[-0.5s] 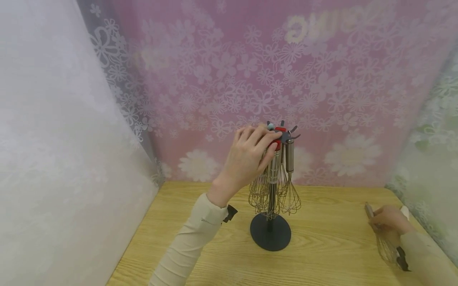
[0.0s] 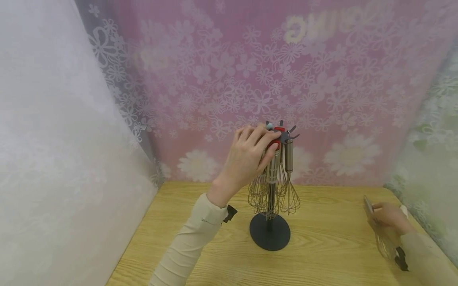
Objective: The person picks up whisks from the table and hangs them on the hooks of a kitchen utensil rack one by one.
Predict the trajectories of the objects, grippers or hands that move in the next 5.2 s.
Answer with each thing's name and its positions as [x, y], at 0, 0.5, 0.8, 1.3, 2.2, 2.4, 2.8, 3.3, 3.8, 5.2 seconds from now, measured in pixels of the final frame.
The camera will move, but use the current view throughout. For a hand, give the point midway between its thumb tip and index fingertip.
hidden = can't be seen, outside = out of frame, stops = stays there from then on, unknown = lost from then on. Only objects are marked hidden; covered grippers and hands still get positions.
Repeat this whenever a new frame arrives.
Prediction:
small steel-handled whisk: [374, 226] [372, 222] [369, 219] [366, 216] [354, 208] [353, 206] [349, 204] [345, 202] [342, 200] [336, 198]

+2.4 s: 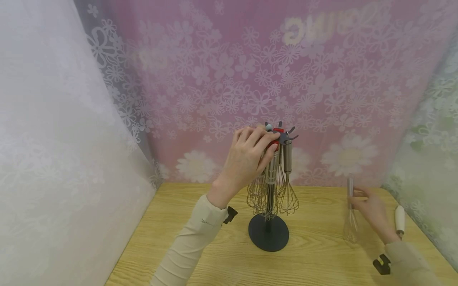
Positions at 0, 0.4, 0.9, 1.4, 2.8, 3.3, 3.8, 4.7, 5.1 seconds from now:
small steel-handled whisk: [351, 207] [347, 205] [344, 203] [340, 201] [335, 199] [333, 198] [330, 196] [325, 193] [324, 192]
right hand: [354, 191] [350, 190] [347, 188] [344, 185] [339, 182] [336, 182] [334, 181] [330, 178] [328, 177]

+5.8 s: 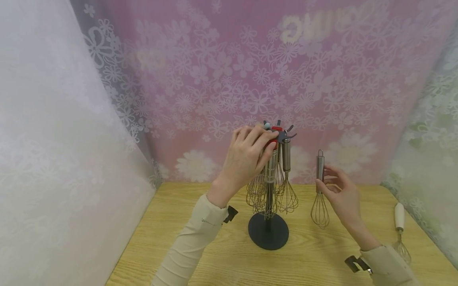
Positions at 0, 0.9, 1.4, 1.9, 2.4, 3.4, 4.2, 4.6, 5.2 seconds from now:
small steel-handled whisk: [320, 188] [320, 182] [319, 179] [318, 174] [313, 170] [305, 169] [299, 172] [296, 173] [292, 173]
right hand: [325, 173] [324, 168] [323, 164] [321, 160] [315, 157] [305, 157] [299, 159] stops

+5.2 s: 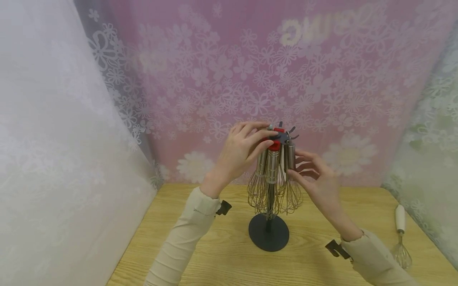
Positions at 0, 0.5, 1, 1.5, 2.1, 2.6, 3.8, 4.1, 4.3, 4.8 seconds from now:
right hand: [296, 162] [299, 161] [311, 159] [326, 157] [348, 155] [368, 158] [396, 187] [397, 195] [397, 199] [400, 208]

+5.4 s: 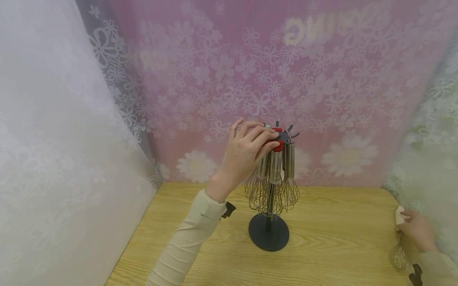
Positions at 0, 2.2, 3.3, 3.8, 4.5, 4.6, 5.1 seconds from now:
white-handled whisk: [400, 234] hidden [359, 212] [351, 205] [343, 197] [342, 197] [336, 193]

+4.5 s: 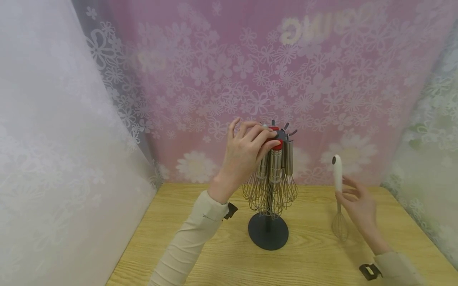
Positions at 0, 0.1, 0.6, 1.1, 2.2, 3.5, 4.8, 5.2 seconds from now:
white-handled whisk: [339, 196] [337, 196] [330, 191] [325, 188] [313, 179] [308, 176] [292, 177] [293, 177]
right hand: [344, 184] [342, 184] [335, 180] [330, 178] [318, 171] [311, 169] [297, 170] [299, 169]

